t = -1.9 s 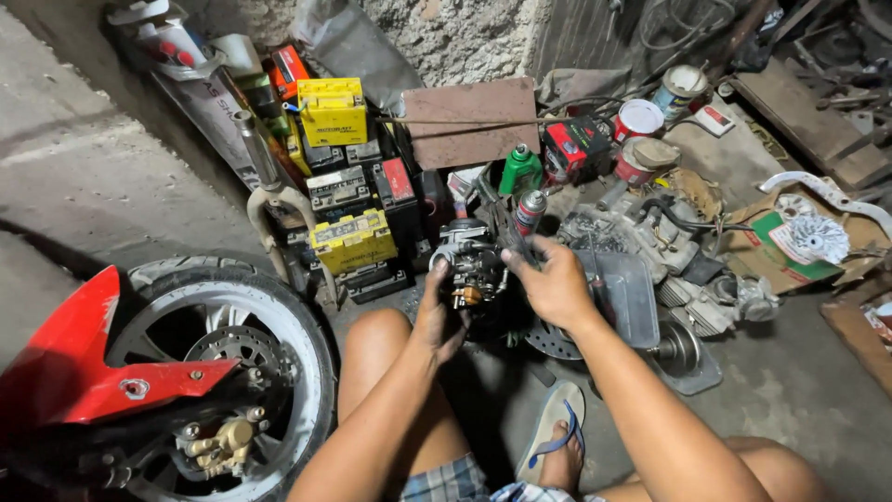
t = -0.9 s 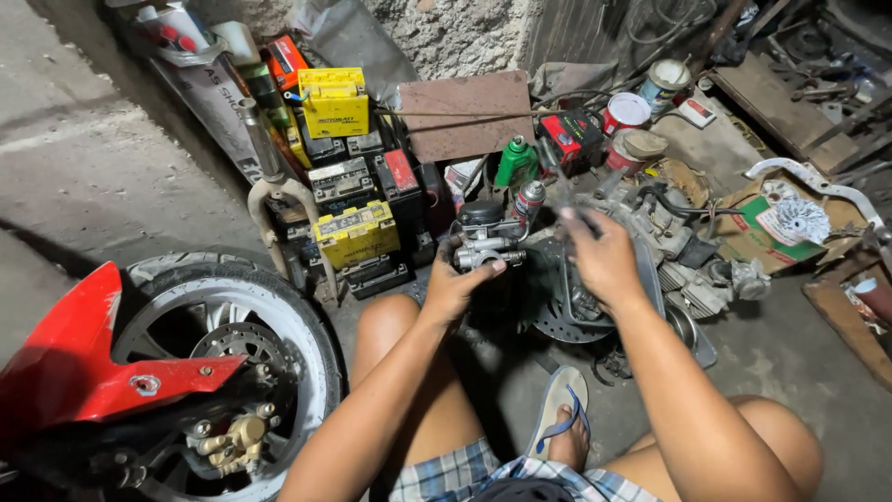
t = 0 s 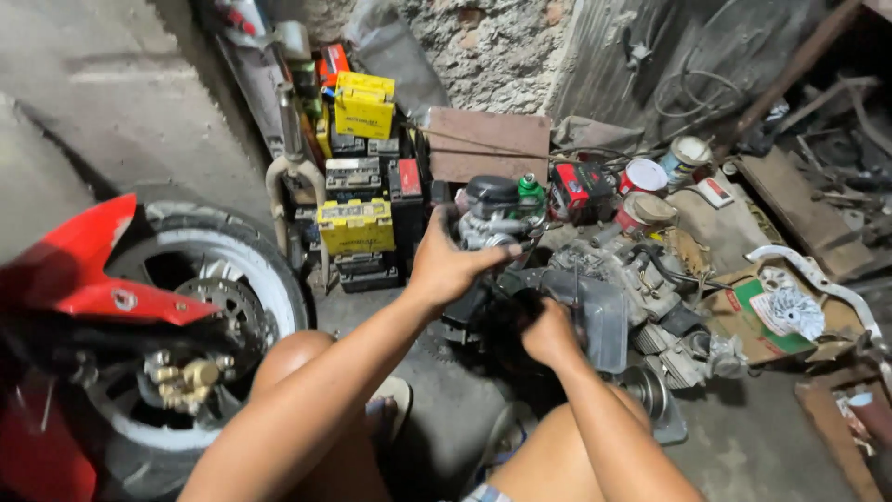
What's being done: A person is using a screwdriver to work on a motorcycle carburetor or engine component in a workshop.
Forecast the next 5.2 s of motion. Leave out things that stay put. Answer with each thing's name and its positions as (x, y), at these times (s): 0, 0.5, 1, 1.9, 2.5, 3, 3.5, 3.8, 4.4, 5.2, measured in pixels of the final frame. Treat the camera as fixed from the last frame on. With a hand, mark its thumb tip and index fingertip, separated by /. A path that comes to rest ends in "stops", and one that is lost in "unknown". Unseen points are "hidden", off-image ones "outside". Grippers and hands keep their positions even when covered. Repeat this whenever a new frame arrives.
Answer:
metal carburetor with black cap: (491, 219) (487, 230) (442, 248) (450, 255) (457, 253) (443, 244) (458, 248) (468, 251) (463, 255) (467, 267)
small brush with green and black handle: (527, 301) (538, 285) (552, 265) (518, 269) (511, 256) (502, 254) (512, 244) (520, 247) (546, 239) (517, 240)
left hand: (519, 253)/(470, 216) (504, 270)/(461, 217) (463, 275)/(428, 240) (466, 287)/(433, 237) (463, 288)/(435, 232) (452, 280)/(419, 222) (461, 284)/(435, 222) (465, 290)/(445, 229) (470, 284)/(455, 236) (470, 295)/(461, 231)
right hand: (520, 321)/(525, 304) (525, 326)/(527, 308) (543, 265)/(544, 277) (518, 265)/(523, 277) (523, 261)/(533, 276) (514, 260)/(528, 268) (524, 250)/(539, 263) (523, 252)/(547, 256) (551, 247)/(548, 263) (528, 229)/(522, 262)

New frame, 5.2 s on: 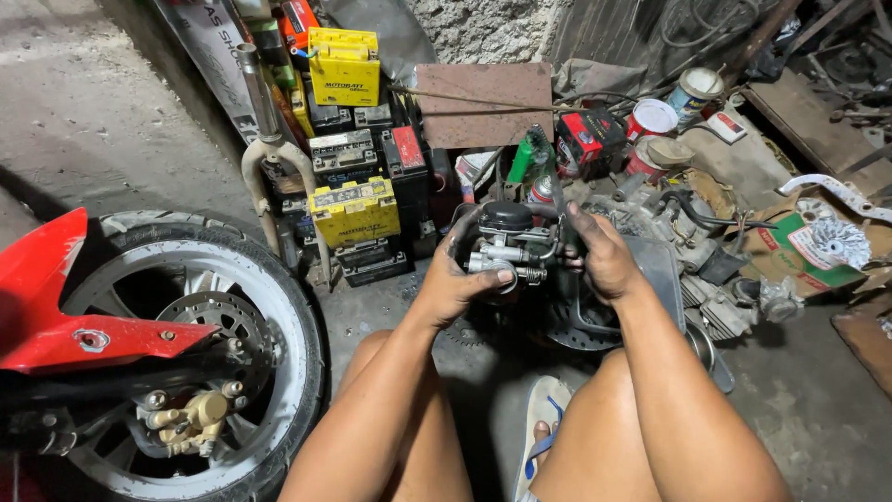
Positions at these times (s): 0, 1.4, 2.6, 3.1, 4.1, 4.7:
metal carburetor with black cap: (507, 248) (483, 242) (472, 234) (465, 228) (463, 229) (450, 225)
small brush with green and black handle: (562, 209) (552, 218) (567, 219) (547, 231) (545, 238) (551, 223)
left hand: (517, 281)/(493, 207) (449, 224)/(476, 222) (433, 219)/(467, 214) (425, 216)/(460, 210) (428, 211)/(465, 214) (411, 212)/(457, 211)
right hand: (574, 195)/(571, 233) (556, 221)/(565, 248) (567, 211)/(576, 239) (550, 234)/(568, 239) (544, 234)/(570, 250) (567, 239)/(575, 243)

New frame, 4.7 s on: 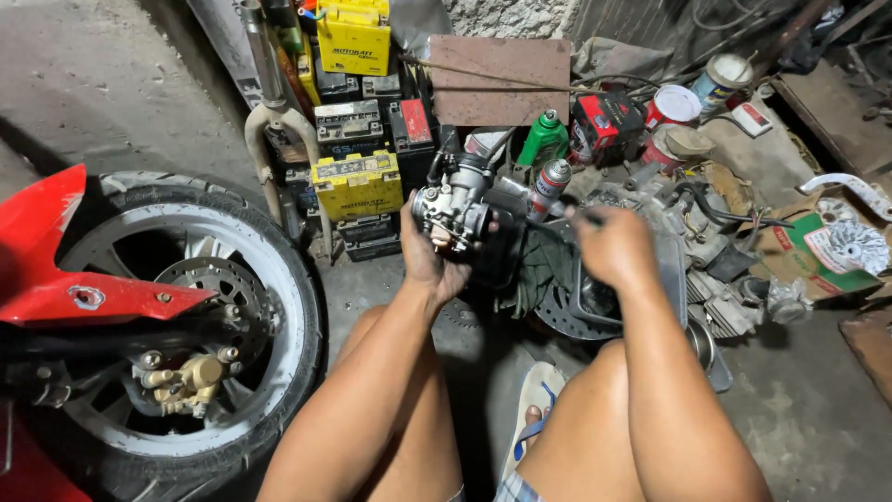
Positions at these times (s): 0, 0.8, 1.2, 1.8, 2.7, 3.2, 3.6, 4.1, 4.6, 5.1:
metal carburetor with black cap: (454, 204) (442, 207) (441, 212) (456, 218) (450, 214) (435, 212) (430, 207) (432, 210) (439, 211) (450, 214)
small brush with green and black handle: (559, 208) (567, 200) (519, 211) (527, 221) (547, 214) (538, 213) (555, 208) (546, 214) (556, 211) (545, 219)
left hand: (415, 188)/(463, 190) (403, 197)/(461, 199) (402, 200)/(455, 198) (417, 185)/(457, 200) (412, 190)/(450, 197) (395, 199)/(451, 202) (392, 203)/(444, 200) (396, 204)/(450, 204) (401, 202)/(453, 200) (413, 189)/(451, 199)
right hand: (575, 225)/(582, 230) (579, 206)/(580, 230) (530, 220)/(536, 227) (532, 230)/(538, 230) (549, 213)/(563, 219) (539, 216)/(548, 220) (555, 216)/(561, 225) (548, 220)/(561, 223) (559, 217)/(579, 218) (549, 223)/(575, 229)

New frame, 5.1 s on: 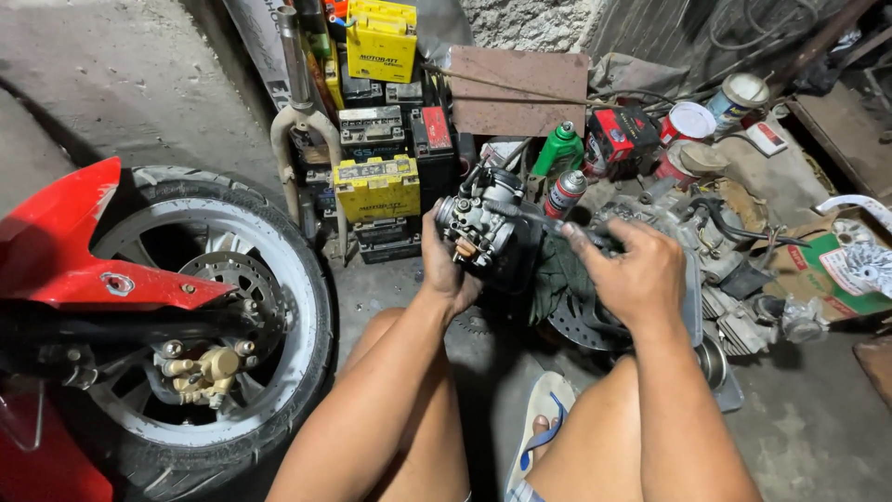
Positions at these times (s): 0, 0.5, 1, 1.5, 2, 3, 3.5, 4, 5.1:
metal carburetor with black cap: (477, 220) (482, 222) (466, 213) (464, 205) (468, 205) (464, 194) (463, 196) (466, 200) (470, 200)
small brush with green and black handle: (570, 230) (580, 250) (552, 260) (578, 226) (565, 227) (573, 221) (590, 219) stops
left hand: (442, 194)/(478, 206) (440, 192)/(479, 203) (421, 181)/(462, 194) (432, 183)/(454, 185) (444, 191)/(456, 195) (474, 201)/(455, 213) (466, 200)/(451, 212) (468, 204)/(452, 216) (476, 206)/(456, 215)
right hand: (574, 235)/(599, 242) (589, 260)/(615, 262) (576, 275)/(582, 269) (582, 231)/(600, 252) (564, 233)/(586, 246) (574, 227)/(598, 238) (594, 223)/(615, 235) (596, 224)/(620, 239) (602, 228)/(617, 244)

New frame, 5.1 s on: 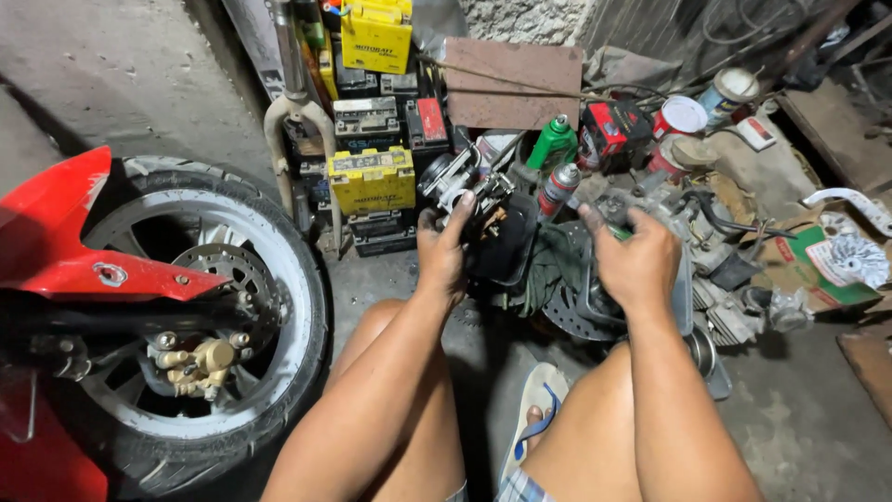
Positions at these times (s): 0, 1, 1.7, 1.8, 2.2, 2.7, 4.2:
small brush with green and black handle: (587, 212) (573, 215) (566, 221) stops
left hand: (469, 195)/(449, 205) (490, 207)/(444, 202) (491, 204)/(438, 204) (493, 205)/(441, 203) (482, 198)/(439, 205) (485, 199)/(442, 198) (477, 193)/(444, 198)
right hand: (594, 217)/(608, 233) (581, 225)/(603, 239) (568, 226)/(600, 239) (565, 225)/(594, 239) (573, 223)/(600, 239) (564, 222)/(593, 236) (565, 223)/(587, 235)

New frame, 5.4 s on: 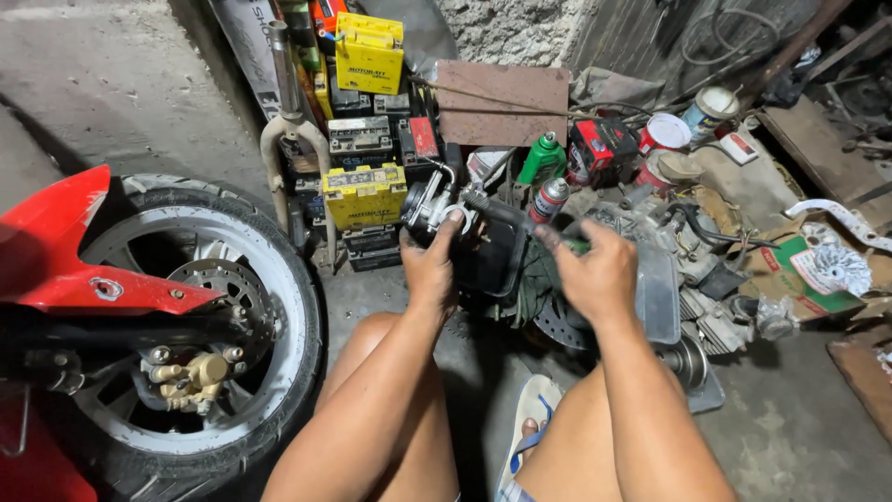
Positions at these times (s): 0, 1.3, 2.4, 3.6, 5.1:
metal carburetor with black cap: (439, 211) (445, 211) (452, 215) (469, 230) (470, 231)
left hand: (466, 208)/(433, 212) (450, 204)/(434, 212) (449, 204)/(437, 214) (438, 199)/(469, 207) (445, 200)/(467, 212)

